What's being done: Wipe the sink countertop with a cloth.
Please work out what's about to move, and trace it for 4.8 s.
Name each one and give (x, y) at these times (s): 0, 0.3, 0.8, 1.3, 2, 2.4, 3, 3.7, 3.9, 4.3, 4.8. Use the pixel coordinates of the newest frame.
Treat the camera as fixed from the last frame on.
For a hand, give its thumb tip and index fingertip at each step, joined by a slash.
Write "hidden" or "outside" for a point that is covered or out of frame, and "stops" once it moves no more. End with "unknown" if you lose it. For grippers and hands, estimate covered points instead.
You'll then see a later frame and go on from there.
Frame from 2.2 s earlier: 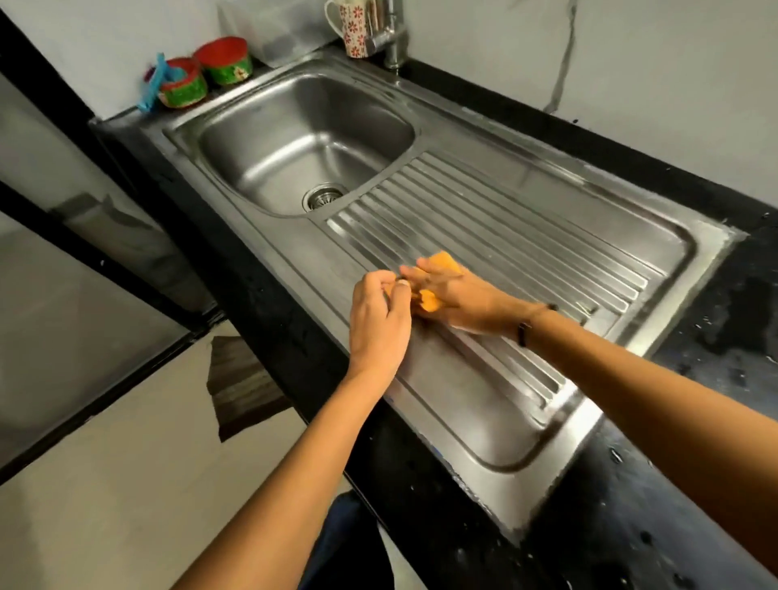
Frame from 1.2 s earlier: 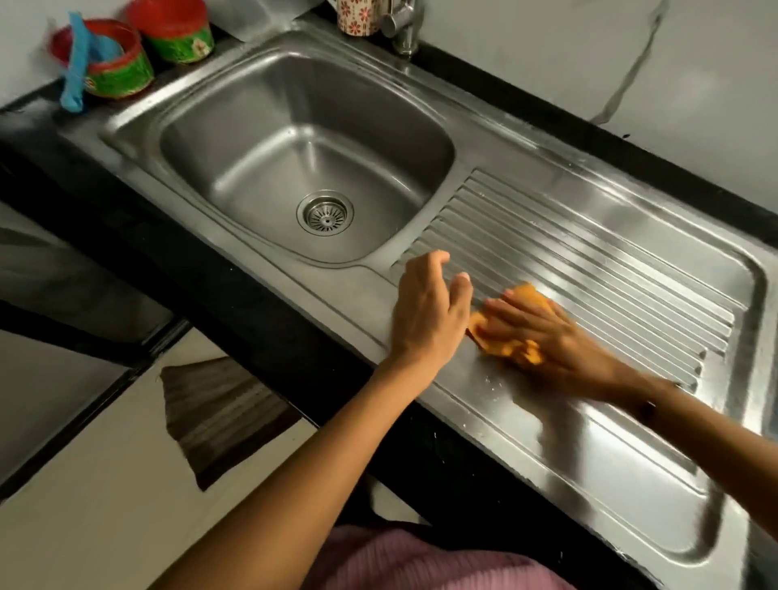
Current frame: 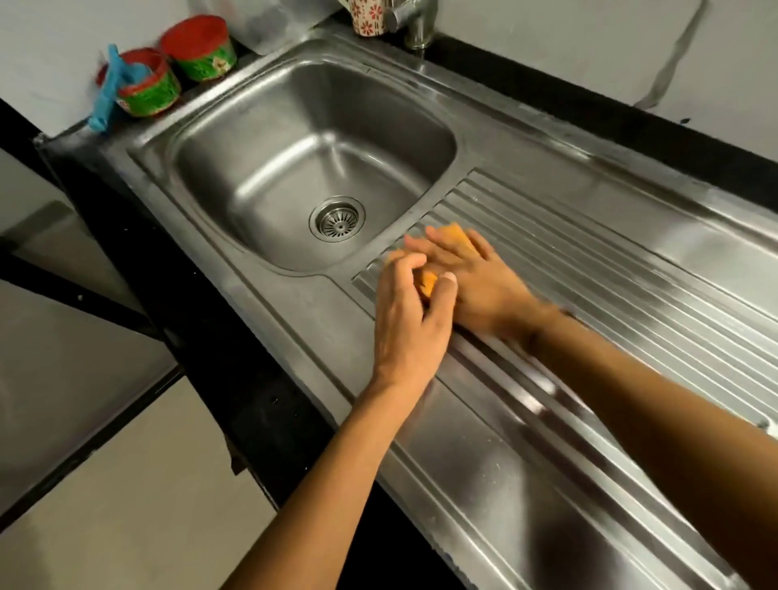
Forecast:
orange cloth: (439, 257) (449, 242) (489, 258) (588, 309) (564, 268) (447, 174) (583, 205) (593, 175) (528, 135) (599, 177) (537, 125)
left hand: (450, 267)/(428, 250) (431, 251)/(419, 240) (462, 251)/(442, 232) (493, 240)/(478, 217) (501, 231)/(481, 197) (476, 213)/(455, 185) (478, 160)/(488, 150) (494, 109)/(501, 99) (491, 106)/(496, 96) (524, 156)/(538, 135) (516, 118)/(521, 80)
right hand: (417, 287)/(397, 243) (419, 279)/(405, 236) (480, 275)/(453, 241) (582, 342)/(552, 285) (552, 295)/(533, 246) (421, 189)/(420, 159) (539, 200)/(582, 176) (552, 168)/(608, 145) (476, 143)/(503, 116) (571, 188)/(596, 154) (476, 141)/(503, 101)

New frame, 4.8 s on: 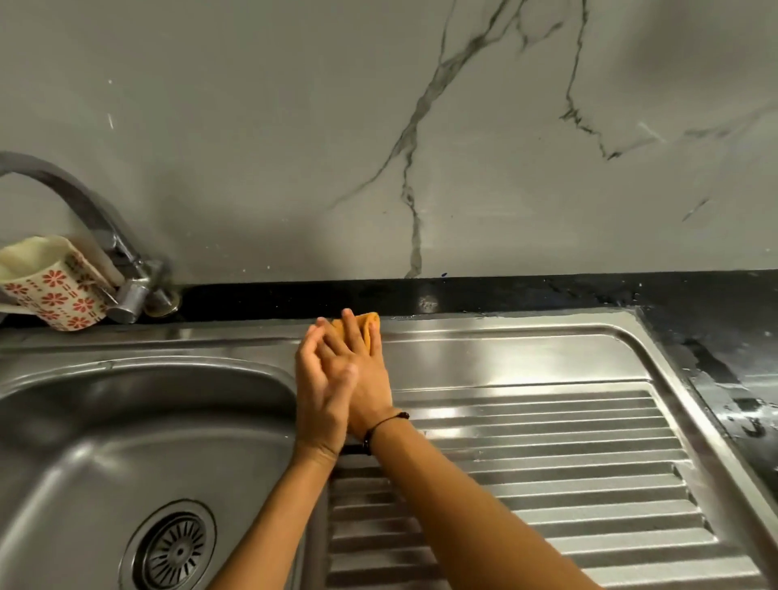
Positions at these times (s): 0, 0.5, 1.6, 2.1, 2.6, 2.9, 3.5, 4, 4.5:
orange cloth: (355, 331) (460, 340) (494, 386) (413, 418) (594, 439) (375, 505) (406, 573) outside outside
left hand: (360, 363)/(330, 320) (387, 376)/(361, 327) (507, 406)/(454, 359) (410, 485)/(375, 436) (413, 538)/(387, 464) (347, 566)/(338, 496) outside/(390, 555) outside outside
right hand: (310, 374)/(309, 326) (422, 369)/(441, 318) (486, 423)/(469, 386) (383, 461)/(380, 420) (566, 456)/(559, 402) (330, 576)/(323, 502) outside/(332, 549) outside outside

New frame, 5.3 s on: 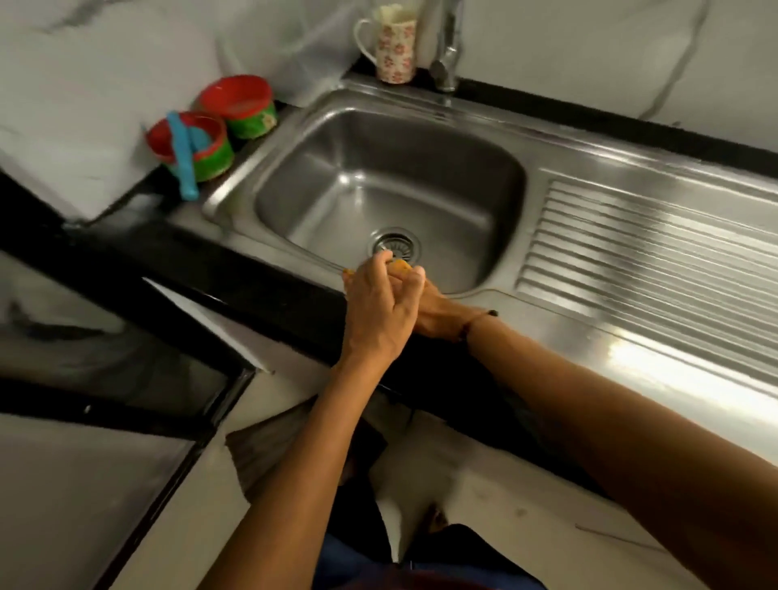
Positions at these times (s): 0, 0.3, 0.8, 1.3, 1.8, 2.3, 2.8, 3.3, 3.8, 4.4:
orange cloth: (389, 270) (387, 290) (231, 194) (240, 183) (242, 189) (247, 179) (287, 152) (322, 120) (384, 103) (442, 120)
left hand: (425, 263)/(394, 250) (309, 236)/(295, 233) (231, 201)/(223, 188) (216, 207)/(222, 188) (219, 207)/(212, 183) (248, 205)/(232, 193) (264, 165)/(254, 161) (306, 140)/(299, 154) (339, 108)/(330, 115) (412, 125)/(400, 118)
right hand: (366, 305)/(355, 301) (380, 304)/(355, 283) (196, 228)/(202, 209) (209, 203)/(216, 174) (215, 204)/(219, 187) (223, 189)/(236, 157) (278, 166)/(275, 138) (315, 130)/(315, 104) (377, 116)/(373, 86) (426, 144)/(421, 105)

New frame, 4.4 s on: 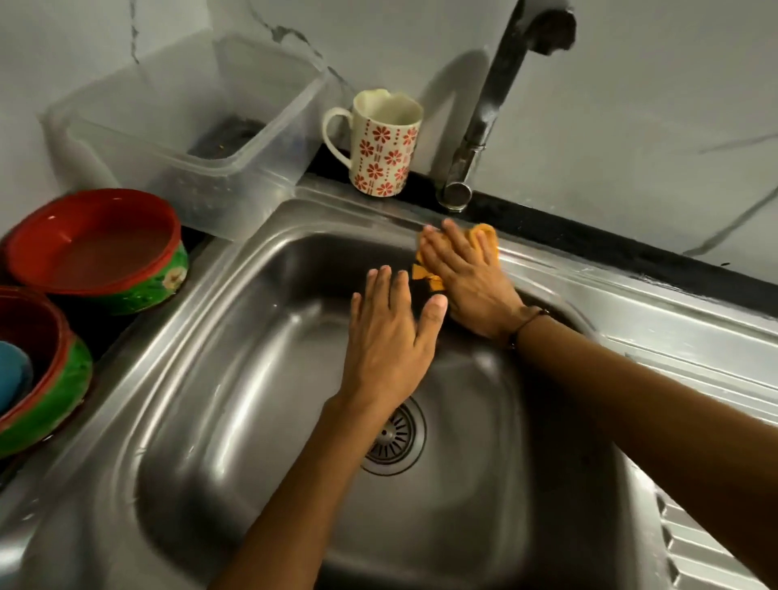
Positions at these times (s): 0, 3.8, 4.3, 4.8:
left hand: (438, 296)/(401, 264) (230, 538)/(252, 524) (284, 547)/(296, 531) (295, 562)/(307, 564)

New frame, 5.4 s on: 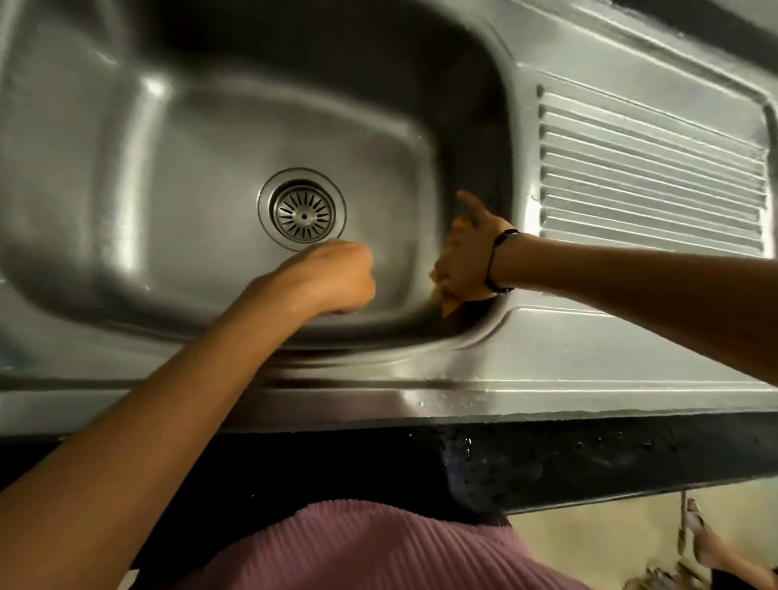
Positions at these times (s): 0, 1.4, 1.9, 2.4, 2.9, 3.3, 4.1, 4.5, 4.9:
orange cloth: (455, 268) (474, 202) (469, 156) (463, 107) (412, 50) (459, 70) (396, 81) (257, 57) (407, 55)
right hand: (441, 307)/(448, 280) (458, 252)/(458, 225) unknown

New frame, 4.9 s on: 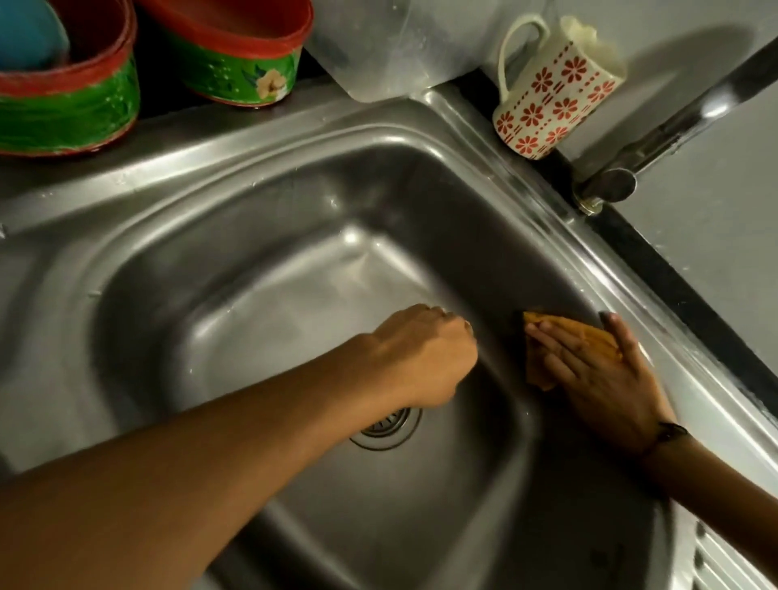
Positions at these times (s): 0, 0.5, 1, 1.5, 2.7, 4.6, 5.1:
orange cloth: (565, 348) (562, 303) (436, 191) (463, 210) (320, 302) hidden (339, 180)
left hand: (440, 353)/(459, 330) (436, 348)/(451, 333) (428, 327)/(436, 310) (430, 302)/(431, 288) (262, 351)/(274, 321) unknown
right hand: (552, 366)/(534, 328) (546, 329)/(520, 289) (433, 216)/(406, 180) (453, 245)/(437, 198) (350, 269)/(353, 265) unknown

